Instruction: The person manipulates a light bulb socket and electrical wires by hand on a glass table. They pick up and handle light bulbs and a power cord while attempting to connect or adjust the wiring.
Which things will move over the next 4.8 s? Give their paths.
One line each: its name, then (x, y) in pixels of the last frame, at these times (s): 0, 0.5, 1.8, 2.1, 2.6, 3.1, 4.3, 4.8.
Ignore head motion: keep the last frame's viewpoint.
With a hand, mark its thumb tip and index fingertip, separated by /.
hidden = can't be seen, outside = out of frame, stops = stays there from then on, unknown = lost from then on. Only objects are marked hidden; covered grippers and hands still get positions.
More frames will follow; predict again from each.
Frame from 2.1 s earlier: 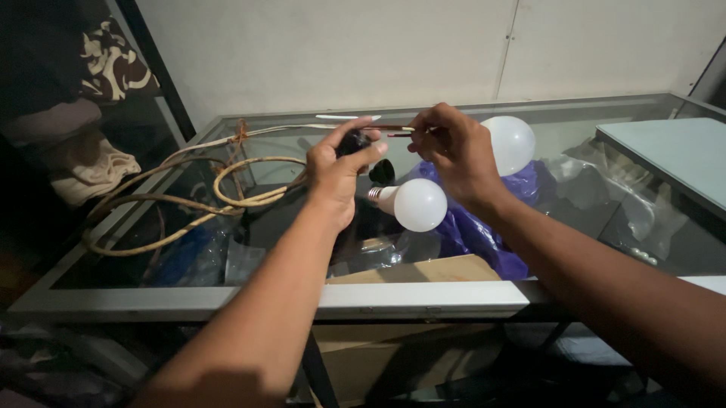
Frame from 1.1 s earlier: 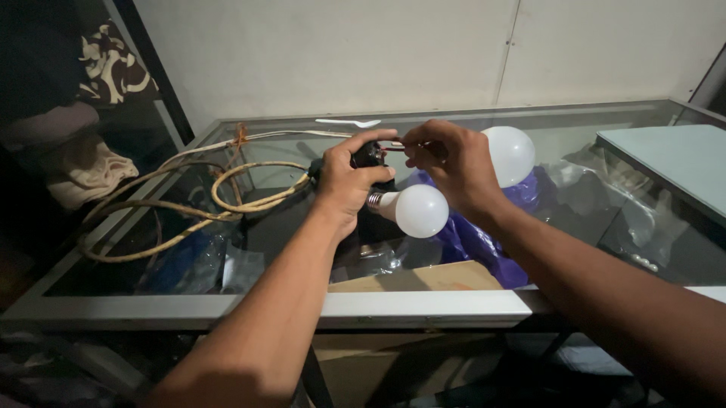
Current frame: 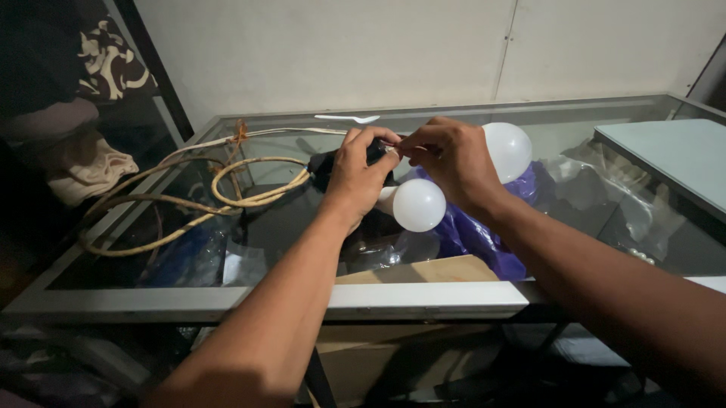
black light bulb socket: (375, 152) (374, 151) (360, 148) (351, 147) (334, 148) (363, 152) (367, 156) (369, 159)
left hand: (397, 155)/(396, 142) (395, 151)/(393, 142) (383, 148)/(382, 143) (370, 141)/(371, 123) (318, 131)/(329, 132) (357, 135)/(364, 130) (365, 142)/(370, 135) (371, 143)/(376, 136)
right hand: (407, 155)/(402, 143) (407, 157)/(402, 144) (398, 159)/(398, 150) (410, 144)/(415, 140) (413, 139)/(423, 138) (404, 148)/(415, 147) (409, 142)/(414, 133) (406, 147)/(410, 138)

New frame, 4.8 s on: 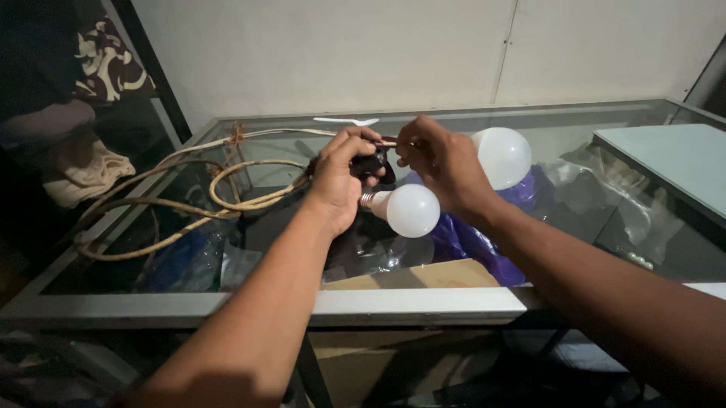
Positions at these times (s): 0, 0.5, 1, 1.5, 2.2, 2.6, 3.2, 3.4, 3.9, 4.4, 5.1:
black light bulb socket: (366, 162) (363, 160) (363, 160) (363, 161) (366, 160) (367, 160) (369, 165) (368, 163) (361, 156) (355, 152) (357, 148)
long beige electrical cord with red and white wire ends: (270, 131) (271, 130) (272, 132) (270, 131) (269, 129) (269, 130) (265, 124) (264, 123) (262, 119) (261, 114) (267, 109)
left hand: (368, 146)/(373, 140) (362, 142)/(365, 137) (360, 144)/(363, 137) (364, 141)/(367, 139) (383, 148)/(370, 138) (375, 142)/(370, 135) (384, 153)/(376, 145) (381, 153)/(375, 145) (378, 149)/(374, 147) (378, 146)/(374, 144) (382, 143)/(375, 143)

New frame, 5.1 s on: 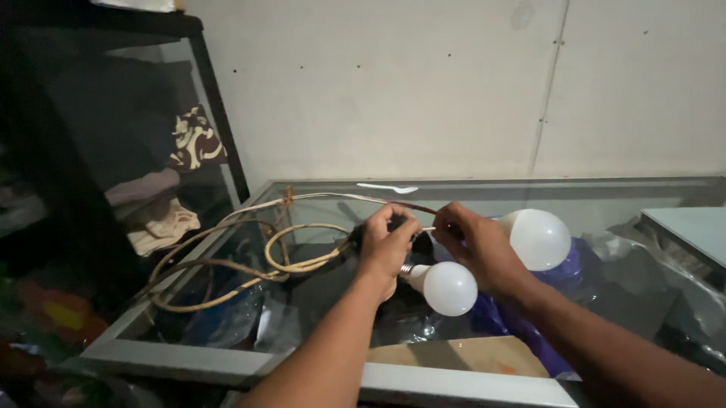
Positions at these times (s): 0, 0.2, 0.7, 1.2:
long beige electrical cord with red and white wire ends: (319, 194) (323, 193) (304, 206) (306, 197)
right hand: (437, 235)/(442, 226) (445, 235)/(442, 226) (446, 252)/(429, 238) (439, 244)/(435, 236)

